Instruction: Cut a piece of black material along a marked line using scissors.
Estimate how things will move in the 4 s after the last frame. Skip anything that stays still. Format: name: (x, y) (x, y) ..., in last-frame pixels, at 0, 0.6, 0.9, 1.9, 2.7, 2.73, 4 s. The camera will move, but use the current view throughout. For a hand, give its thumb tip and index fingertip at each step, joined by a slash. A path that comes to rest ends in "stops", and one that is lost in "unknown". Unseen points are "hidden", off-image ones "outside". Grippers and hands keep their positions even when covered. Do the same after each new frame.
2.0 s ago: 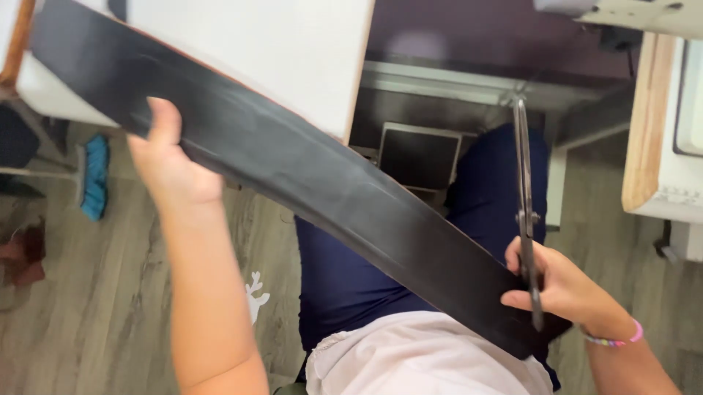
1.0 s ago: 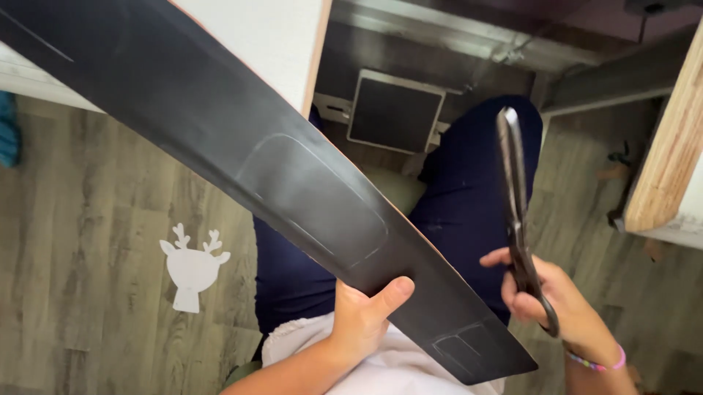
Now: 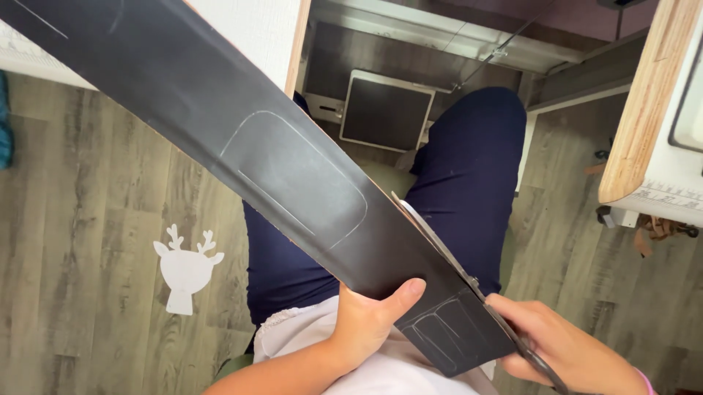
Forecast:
black leather strip with marked lines: (181, 86) (191, 76) (189, 75) (190, 77) (196, 78) (197, 79) (202, 84)
large metal scissors: (472, 284) (469, 274) (468, 275) (457, 254) (459, 257) (458, 256) (451, 251)
left hand: (419, 280)/(400, 247) (426, 281)/(411, 254) (425, 282)/(411, 254) (393, 248)/(381, 226) (394, 250)/(382, 228) (393, 250)/(381, 227) (397, 253)/(387, 226)
right hand: (501, 351)/(508, 345) (510, 338)/(515, 336) (493, 338)/(510, 331) (492, 299)/(493, 319) (487, 308)/(492, 323) (488, 308)/(492, 323) (462, 309)/(449, 306)

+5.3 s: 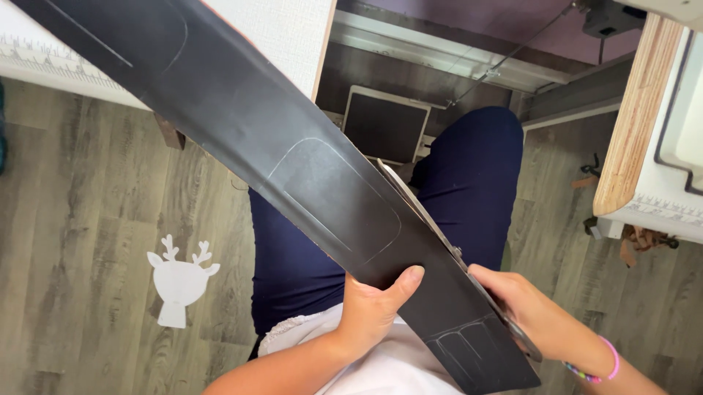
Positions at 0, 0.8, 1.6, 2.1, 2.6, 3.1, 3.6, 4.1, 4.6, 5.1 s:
black leather strip with marked lines: (236, 104) (235, 114) (240, 114) (264, 123) (288, 154) (288, 142) (309, 183) (308, 194) stops
large metal scissors: (456, 255) (451, 251) (449, 251) (453, 256) (424, 220) (413, 186) (423, 214) (388, 192) (393, 198) (396, 200)
left hand: (417, 269)/(407, 245) (422, 271)/(412, 248) (426, 281)/(418, 259) (389, 258)/(373, 226) (363, 236)/(363, 225) (342, 198)/(341, 183) (301, 173)/(305, 156) (314, 196)/(307, 175) (320, 195)/(308, 182) (324, 198)/(312, 185)
right hand: (459, 319)/(474, 314) (467, 303)/(483, 313) (469, 311)/(481, 312) (473, 300)/(475, 317) (489, 292)/(419, 281) (472, 249)/(392, 232) (445, 284)/(448, 278) (449, 258)/(422, 257) (442, 270)/(428, 261) (437, 275)/(426, 266)

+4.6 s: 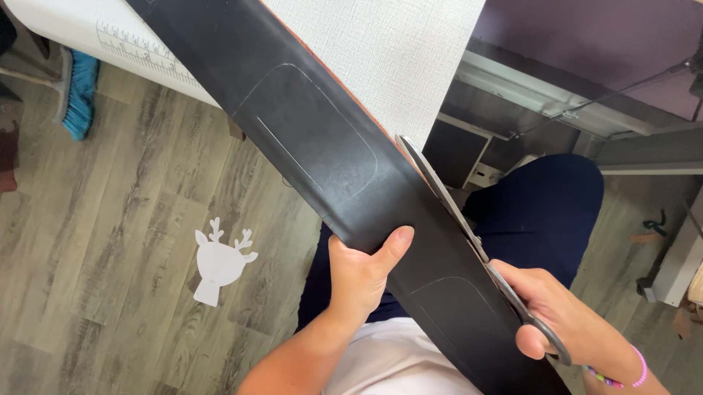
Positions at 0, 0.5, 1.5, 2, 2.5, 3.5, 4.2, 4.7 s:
black leather strip with marked lines: (391, 225) (393, 228) (408, 246) (411, 251) (413, 264) (417, 272) (428, 284) (432, 288)
large metal scissors: (478, 244) (480, 246) (478, 247) (477, 251) (476, 258) (476, 259) (481, 267) (479, 265)
left hand: (407, 229)/(392, 211) (411, 233)/(396, 215) (422, 253)/(407, 230) (412, 247)/(400, 214) (397, 227)/(378, 199) (404, 236)/(387, 207) (416, 251)/(399, 221) (423, 261)/(408, 229)
right hand: (535, 336)/(499, 311) (526, 339)/(497, 316) (530, 347)/(477, 317) (520, 346)/(479, 320) (536, 356)/(503, 332) (517, 360)/(496, 334) (517, 366)/(486, 338) (516, 364)/(494, 339)

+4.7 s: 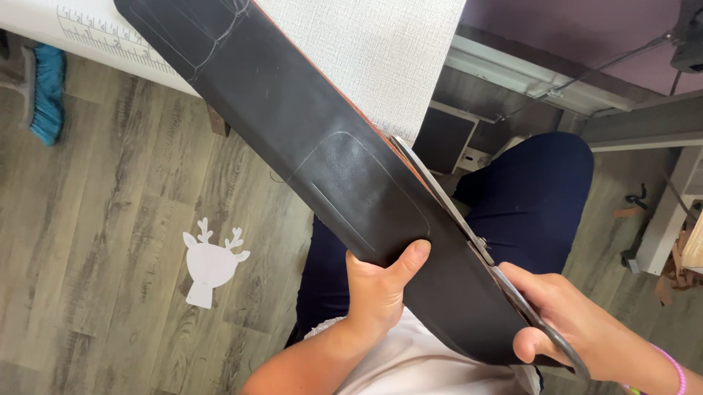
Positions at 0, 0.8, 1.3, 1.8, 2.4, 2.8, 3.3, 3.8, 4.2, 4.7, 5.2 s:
black leather strip with marked lines: (435, 272) (434, 276) (441, 281) (438, 281) (444, 288) (450, 293) (452, 291) (453, 295) (459, 304) stops
left hand: (424, 245)/(407, 215) (402, 221)/(380, 186) (407, 227)/(385, 193) (408, 232)/(388, 198) (415, 243)/(398, 214) (422, 248)/(407, 220) (405, 215)/(394, 191) (401, 222)/(392, 199) (413, 231)/(400, 206) (417, 232)/(404, 208) (416, 232)/(405, 209)
right hand: (525, 342)/(497, 319) (526, 341)/(502, 316) (517, 338)/(493, 317) (514, 342)/(494, 315) (513, 342)/(496, 316) (513, 341)/(498, 312) (512, 338)/(481, 306) (508, 338)/(493, 308) (514, 341)/(487, 307) (516, 340)/(498, 309) (548, 334)/(488, 305)

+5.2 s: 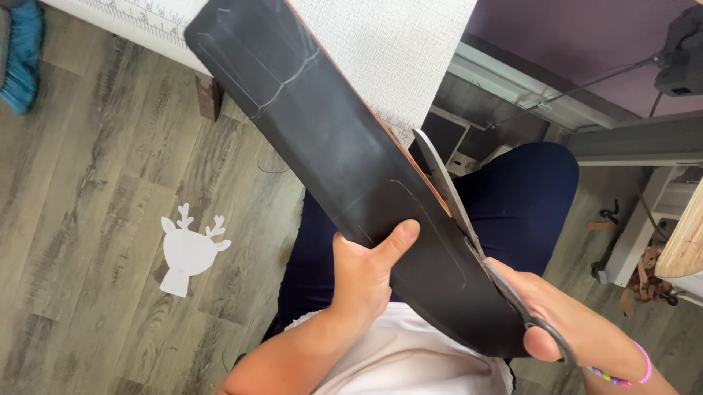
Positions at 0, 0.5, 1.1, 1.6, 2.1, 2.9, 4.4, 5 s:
black leather strip with marked lines: (455, 298) (459, 304) (458, 305) (454, 308) (460, 312) (447, 322) (410, 248) (411, 246)
large metal scissors: (473, 241) (470, 233) (468, 242) (468, 242) (469, 239) (455, 260) (428, 218) (429, 218)
left hand: (414, 227)/(402, 204) (418, 230)/(407, 205) (398, 214)/(387, 182) (399, 211)/(385, 189) (406, 218)/(394, 197) (392, 242)/(378, 224) (379, 212)/(367, 203) (376, 211)/(367, 207)
right hand: (540, 334)/(477, 305) (521, 329)/(489, 301) (511, 330)/(473, 304) (520, 321)/(467, 305) (531, 335)/(481, 304) (493, 350)/(473, 319) (470, 258)/(436, 253) (457, 263)/(457, 258)

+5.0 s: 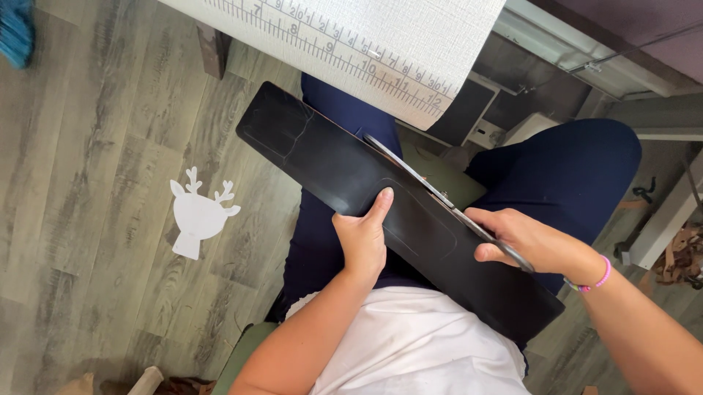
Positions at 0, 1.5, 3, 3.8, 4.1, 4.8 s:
black leather strip with marked lines: (424, 230) (409, 222) (397, 221) (394, 215) stops
large metal scissors: (446, 201) (432, 194) (408, 182) stops
left hand: (388, 191)/(377, 185) (380, 187)/(359, 176) (381, 184)/(365, 176) (364, 173)/(345, 161) stops
right hand: (476, 254)/(474, 245) (467, 252)/(464, 230) (433, 240)/(444, 222) (441, 237)/(415, 217) (441, 234)/(420, 212) (433, 237)/(438, 219)

